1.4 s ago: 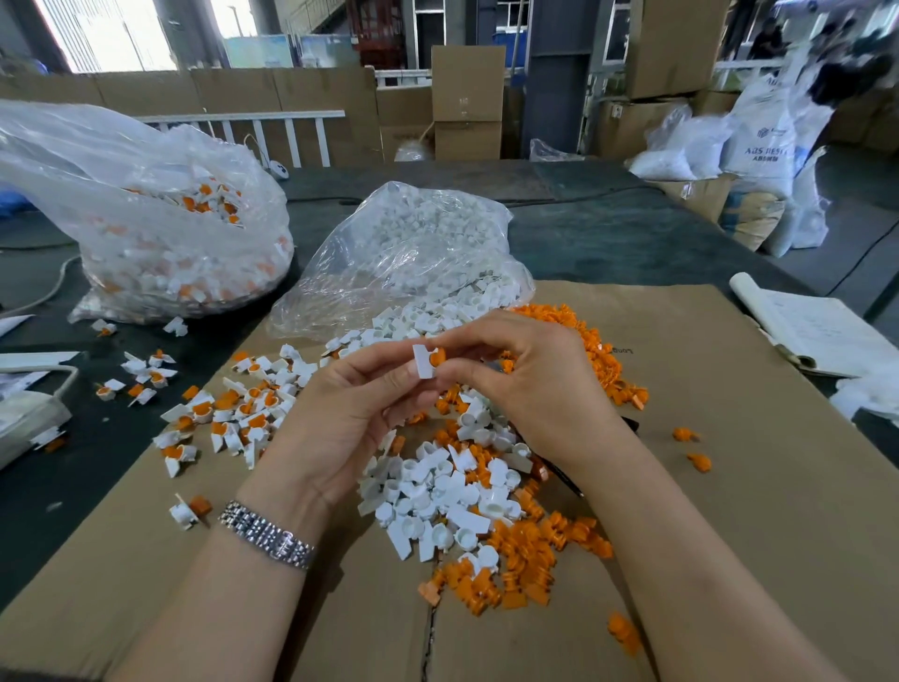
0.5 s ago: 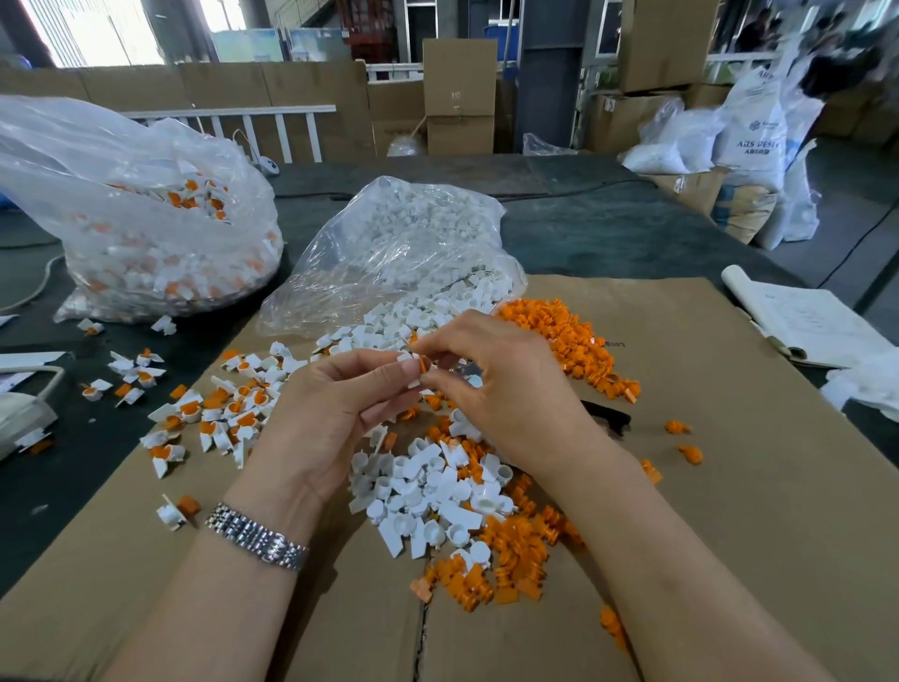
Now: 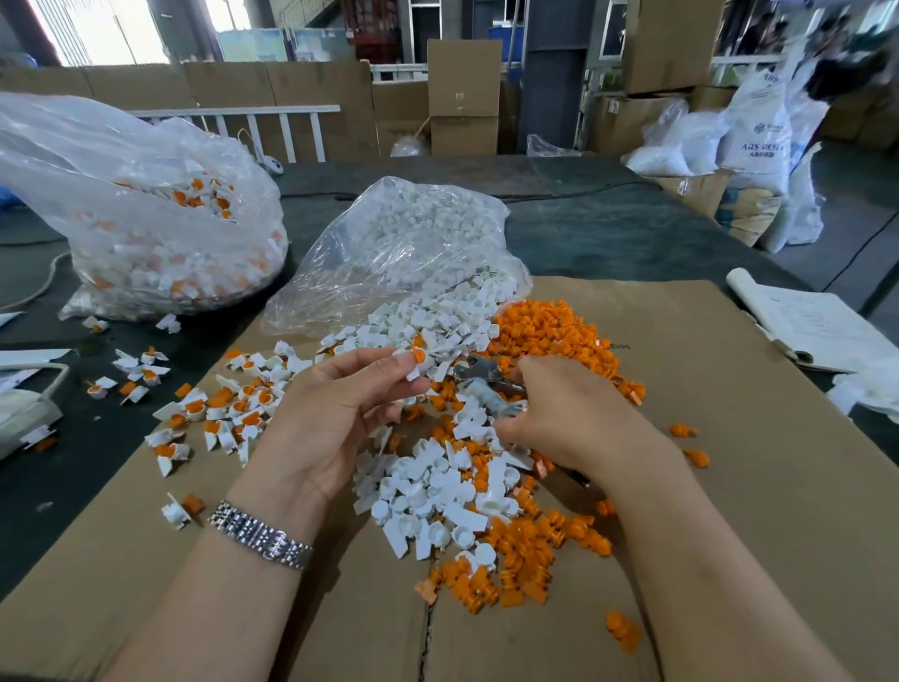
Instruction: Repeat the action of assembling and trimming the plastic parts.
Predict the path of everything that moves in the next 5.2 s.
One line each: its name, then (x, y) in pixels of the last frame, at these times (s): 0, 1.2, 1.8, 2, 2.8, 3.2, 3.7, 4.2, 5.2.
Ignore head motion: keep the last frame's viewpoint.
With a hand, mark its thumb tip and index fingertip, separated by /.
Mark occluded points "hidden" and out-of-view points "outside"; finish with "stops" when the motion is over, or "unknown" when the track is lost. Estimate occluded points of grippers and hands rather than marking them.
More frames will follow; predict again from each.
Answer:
cutting pliers with wrapped handle: (492, 389) (452, 368) (500, 347) (498, 364) (611, 427) stops
white plastic part: (412, 364) (406, 357) (296, 367) hidden hidden hidden hidden hidden hidden
left hand: (413, 361)/(409, 354) (407, 354)/(407, 351) (313, 350)/(316, 328) (395, 387)/(387, 388) (399, 360)/(407, 366) (392, 361)/(409, 346) (407, 375)/(420, 344) (408, 366)/(416, 342) (418, 368)/(411, 364)
right hand: (490, 420)/(516, 394) (433, 387)/(454, 397) (479, 358)/(517, 371) (483, 381)/(530, 358) (428, 403)/(417, 406) (445, 350)/(441, 351) (432, 347)/(428, 341) (433, 361)/(421, 338) (426, 373)/(418, 347)

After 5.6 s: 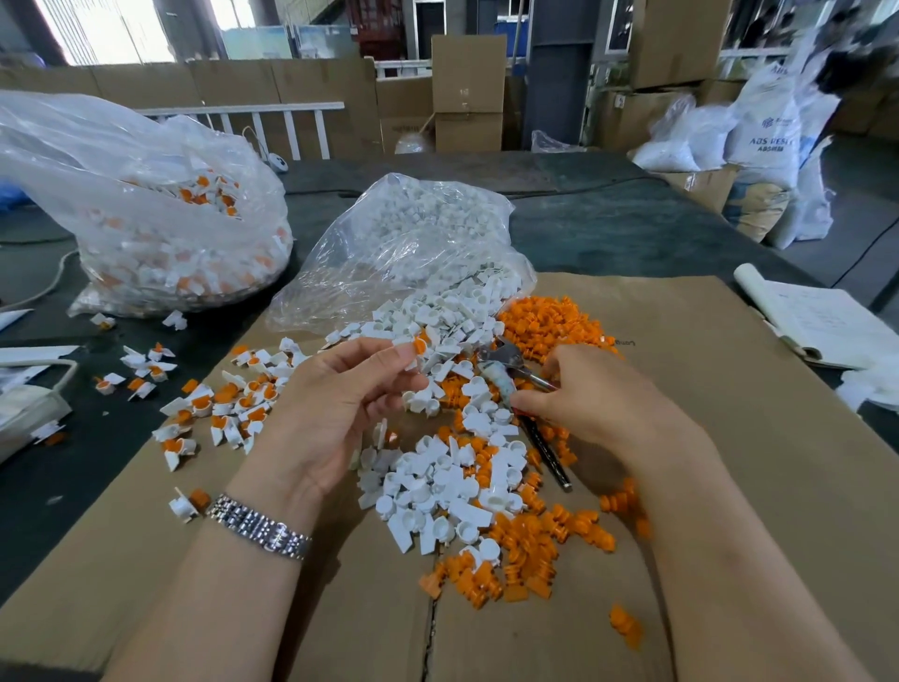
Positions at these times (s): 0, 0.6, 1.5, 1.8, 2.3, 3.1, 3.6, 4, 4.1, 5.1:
cutting pliers with wrapped handle: (514, 387) (488, 336) (442, 360) (451, 359) (515, 365) (621, 408) stops
white plastic part: (413, 352) (407, 347) (398, 341) (396, 339) hidden hidden hidden hidden hidden hidden
orange plastic part: (420, 345) (411, 337) (400, 334) (395, 325) hidden hidden hidden hidden hidden hidden
white plastic part: hidden hidden hidden hidden hidden (384, 380) (424, 359) stops
left hand: (415, 350)/(411, 346) (405, 342)/(404, 338) (399, 342)/(396, 347) (383, 330)/(392, 339) (365, 352)/(365, 344) (407, 369)/(409, 372) (419, 366)/(418, 354) (439, 384)/(443, 356) (438, 377)/(445, 354) (418, 366)/(433, 351)
right hand: (504, 396)/(549, 387) (482, 362)/(499, 393) (431, 380)/(460, 413) (436, 374)/(462, 412) (495, 376)/(540, 360) (444, 414)/(438, 408) (447, 342)/(458, 348) (429, 353)/(448, 368) (432, 348)/(448, 361) (440, 351)/(432, 347)

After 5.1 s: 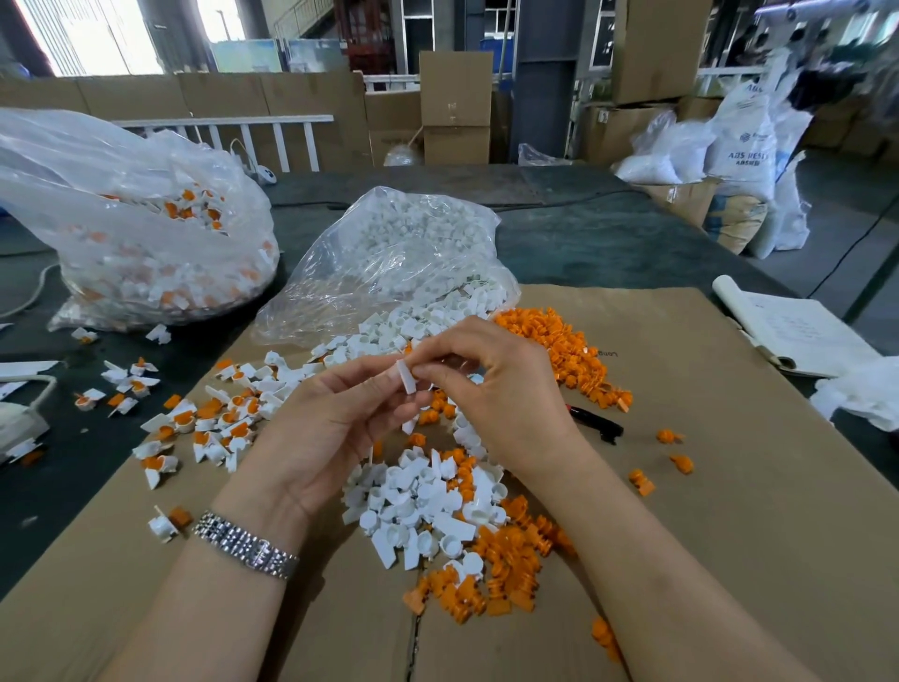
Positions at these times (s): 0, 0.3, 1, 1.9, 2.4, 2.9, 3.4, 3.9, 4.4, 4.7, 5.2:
cutting pliers with wrapped handle: (591, 420) (591, 420) (591, 420) (591, 420) (591, 420) (591, 420) (591, 420) (492, 383) (504, 347) (473, 363) (456, 375)
white plastic part: (406, 375) (417, 374) (407, 370) (404, 368) (408, 356) (410, 362) (405, 373) (402, 371) (397, 362) (387, 357) (398, 353)
orange plastic part: hidden hidden (418, 358) (419, 363) (419, 362) (421, 362) (415, 375) (408, 368) (402, 360) (393, 350) (400, 347)
left hand: (400, 379)/(416, 365) (413, 375)/(417, 356) (398, 368)/(412, 348) (401, 369)/(403, 358) (405, 368)/(407, 359) (408, 368)/(410, 360) (410, 377)/(405, 374) (404, 369)/(401, 365) (397, 363)/(395, 360) (387, 352)/(386, 346) (393, 349)/(389, 343)
right hand: (422, 365)/(414, 360) (428, 361)/(422, 355) (426, 371)/(421, 337) (426, 369)/(421, 346) (423, 368)/(422, 347) (421, 371)/(420, 346) (411, 388)/(409, 364) (480, 408)/(519, 396) (500, 361)/(524, 393) (461, 386)/(475, 416) (439, 393)/(471, 422)

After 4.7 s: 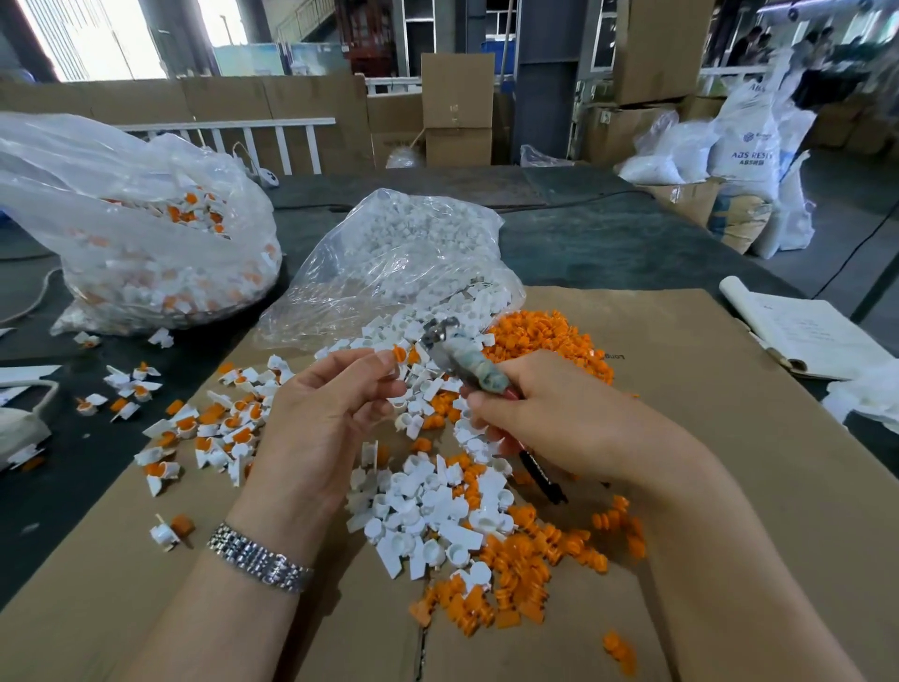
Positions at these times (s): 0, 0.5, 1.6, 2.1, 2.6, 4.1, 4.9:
cutting pliers with wrapped handle: (480, 370) (461, 382) (511, 346) (491, 380) (604, 419) stops
white plastic part: (392, 363) (402, 358) (363, 368) hidden hidden hidden hidden
orange plastic part: (398, 356) (405, 352) (371, 368) hidden hidden hidden hidden
left hand: (392, 357)/(390, 352) (398, 354)/(393, 349) (355, 360)/(359, 362) (404, 417)/(410, 393) (399, 397)/(400, 381) (407, 379)/(421, 358) (409, 376)/(410, 370)
right hand: (467, 392)/(481, 422) (445, 399)/(477, 429) (492, 356)/(529, 377) (462, 392)/(497, 357) (436, 392)/(433, 381) (429, 380)/(420, 357) (427, 382)/(416, 360)

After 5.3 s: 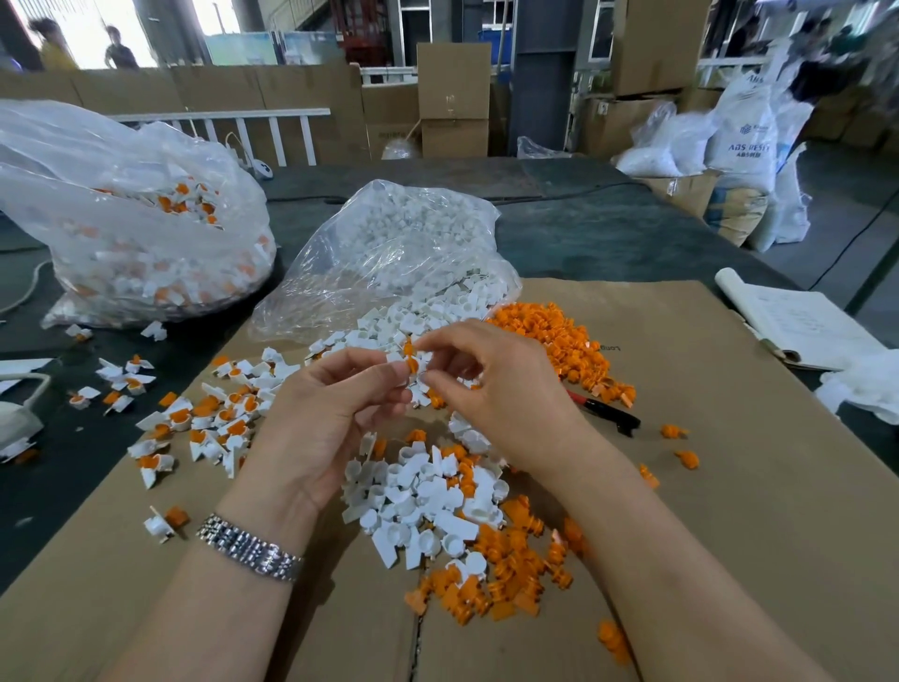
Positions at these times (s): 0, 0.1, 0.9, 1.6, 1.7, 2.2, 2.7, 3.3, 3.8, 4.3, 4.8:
cutting pliers with wrapped handle: (597, 409) (597, 409) (505, 337) (434, 370) (430, 372) (467, 355) (511, 376) (606, 412) stops
white plastic part: (403, 367) (399, 365) (393, 353) (394, 353) (391, 352) (386, 356) (328, 368) hidden hidden hidden hidden
orange plastic part: (412, 366) (405, 361) (398, 346) (398, 347) (395, 348) (396, 347) (335, 372) hidden hidden hidden hidden
white plastic part: hidden hidden hidden hidden hidden hidden hidden hidden hidden (405, 400) (405, 372)
left hand: (409, 373)/(400, 362) (404, 370)/(392, 356) (396, 353)/(383, 342) (392, 357)/(384, 351) (391, 359)/(382, 354) (373, 343)/(382, 345) (319, 350)/(325, 347) (387, 393)/(391, 376) (391, 400)/(394, 392) (408, 391)/(402, 389) (411, 374)/(407, 355)
right hand: (428, 369)/(417, 343) (469, 347)/(473, 325) (485, 354)/(516, 391) (414, 388)/(445, 416) (409, 390)/(442, 419) (446, 359)/(482, 412) (493, 389)/(542, 371) (411, 402)/(411, 386) (437, 373)/(435, 372) (450, 378)/(447, 373) (440, 363)/(433, 355)

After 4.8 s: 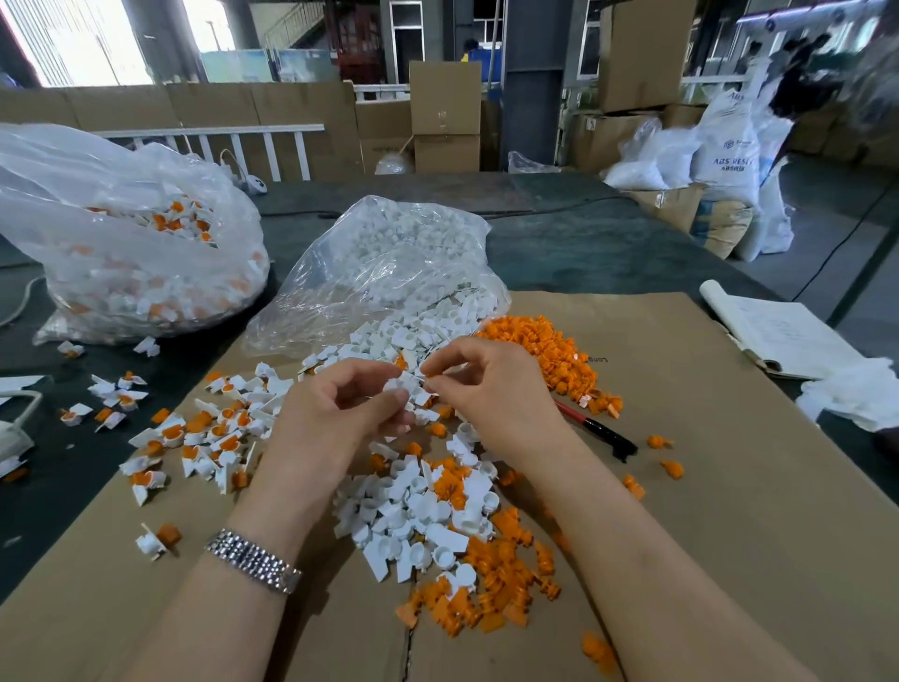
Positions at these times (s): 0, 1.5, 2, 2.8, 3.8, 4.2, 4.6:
cutting pliers with wrapped handle: (584, 422) (584, 422) (584, 422) (584, 422) (513, 397) (498, 356) (456, 377)
white plastic part: (396, 385) (396, 380) (394, 370) (393, 379) (394, 380) (389, 374) (387, 365)
orange plastic part: hidden (409, 371) (409, 369) (406, 379) (401, 376) (395, 367) (391, 355)
left hand: (403, 387)/(399, 369) (393, 388)/(405, 365) (395, 376)/(398, 363) (394, 388)/(396, 384) (394, 380)/(391, 375) (390, 370)/(389, 367) (381, 358)/(382, 358)
right hand: (431, 376)/(424, 369) (417, 379)/(412, 362) (411, 382)/(411, 357) (410, 390)/(405, 362) (496, 401)/(541, 406) (497, 377)/(521, 402) (437, 392)/(474, 424)

